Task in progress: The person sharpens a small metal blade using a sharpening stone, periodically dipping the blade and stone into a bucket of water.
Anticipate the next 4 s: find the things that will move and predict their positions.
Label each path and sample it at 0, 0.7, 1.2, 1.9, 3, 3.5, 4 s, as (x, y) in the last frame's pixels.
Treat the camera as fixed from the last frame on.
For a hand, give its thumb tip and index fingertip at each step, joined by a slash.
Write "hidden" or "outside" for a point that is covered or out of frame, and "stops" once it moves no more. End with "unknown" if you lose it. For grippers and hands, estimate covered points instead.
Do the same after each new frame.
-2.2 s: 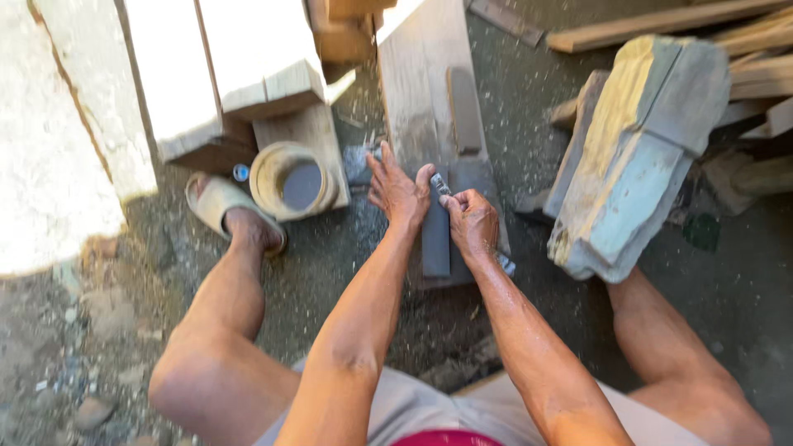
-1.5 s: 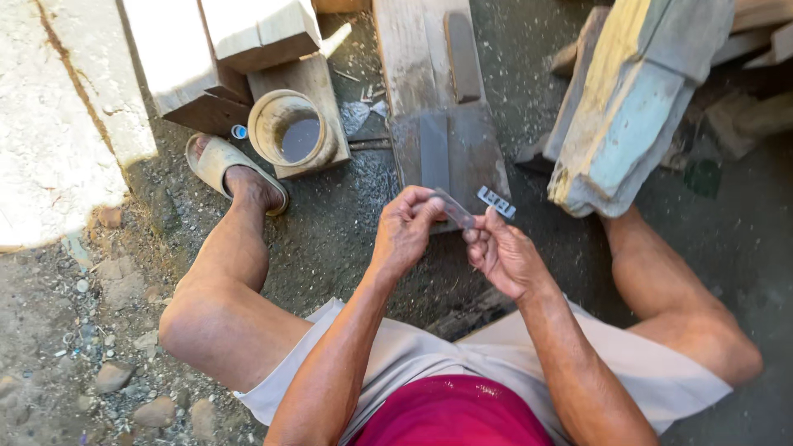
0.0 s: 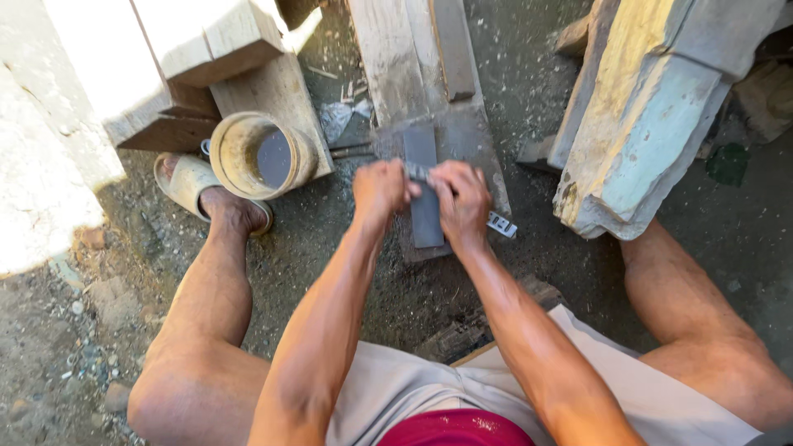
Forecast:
small slotted metal blade: (419, 172) (411, 144) (407, 136) (424, 151) (434, 180) (474, 162) (474, 162)
small slotted metal blade: (499, 224) (499, 224) (499, 224) (499, 224) (499, 224) (499, 224) (491, 241)
left hand: (397, 163)/(410, 185) (391, 138)/(404, 152) (389, 133)/(405, 149) (402, 130)/(402, 150) (426, 166)/(374, 138) (383, 241)/(360, 217) (281, 157)/(285, 157)
right hand: (437, 183)/(435, 181) (434, 157)/(433, 154) (432, 158)/(432, 156) (439, 156)/(440, 155) (441, 203)/(451, 208) (505, 204)/(516, 188) (504, 250)/(507, 254)

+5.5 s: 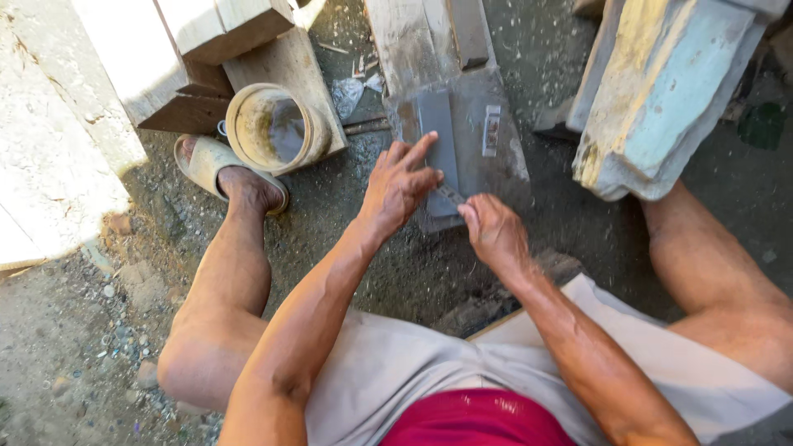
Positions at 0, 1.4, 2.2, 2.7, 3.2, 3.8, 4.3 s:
small slotted metal blade: (451, 195) (445, 212) (432, 119) (444, 185) (429, 118) (440, 149) (422, 176)
left hand: (432, 179)/(436, 174) (426, 178)/(433, 171) (416, 112)/(415, 106) (422, 190)/(407, 182) (410, 129)/(403, 139) (421, 150)/(405, 158) (404, 174)/(403, 185)
right hand: (462, 196)/(468, 198) (458, 199)/(460, 202) (453, 125)/(458, 127) (471, 173)/(475, 167) (454, 134)/(461, 143) (462, 165)/(468, 173) (438, 167)/(461, 176)

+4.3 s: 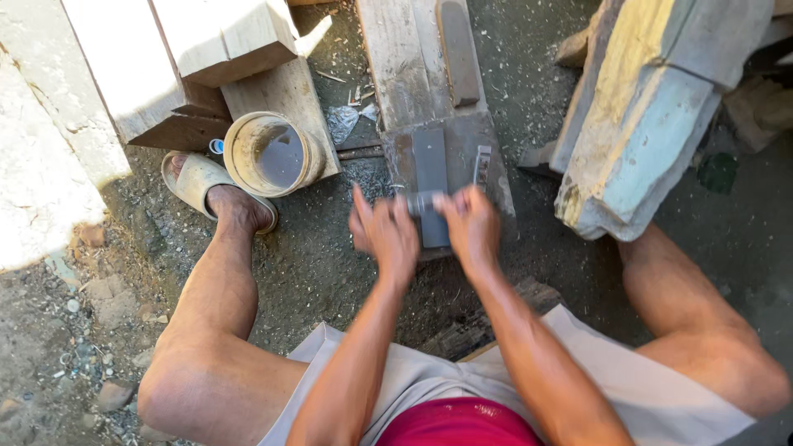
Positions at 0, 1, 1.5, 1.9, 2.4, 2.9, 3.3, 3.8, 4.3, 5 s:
small slotted metal blade: (423, 202) (442, 238) (431, 235) (437, 226) (443, 255) (431, 228) (446, 244) (440, 243) (498, 256) (643, 308)
left hand: (403, 198)/(401, 208) (427, 203)/(413, 210) (408, 206)/(402, 221) (416, 204)/(409, 218) (427, 218)/(417, 224) (406, 208)/(399, 212) (428, 213)/(419, 221) (425, 205)/(413, 215) (470, 277)/(462, 263) (600, 322)/(611, 290)
right hand: (437, 193)/(457, 204) (460, 212)/(463, 221) (443, 200)/(461, 213) (450, 201)/(462, 213) (459, 219)/(463, 231) (439, 202)/(458, 211) (458, 211)/(466, 220) (457, 211)/(461, 219) (532, 278)/(542, 275) (684, 339)/(688, 326)

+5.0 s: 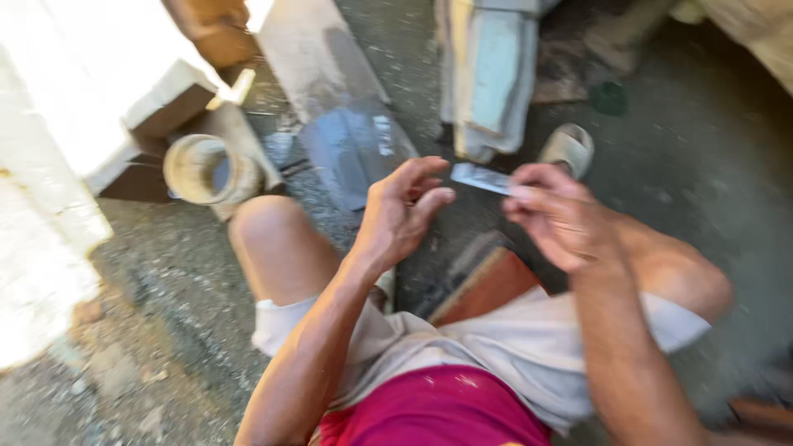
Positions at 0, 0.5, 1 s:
small slotted metal blade: (483, 180) (515, 90) (508, 71)
left hand: (434, 187)/(429, 158) (210, 127)/(209, 133) (217, 168)/(214, 182)
right hand: (520, 192)/(520, 181) (544, 101)/(551, 95) (534, 82)/(536, 68)

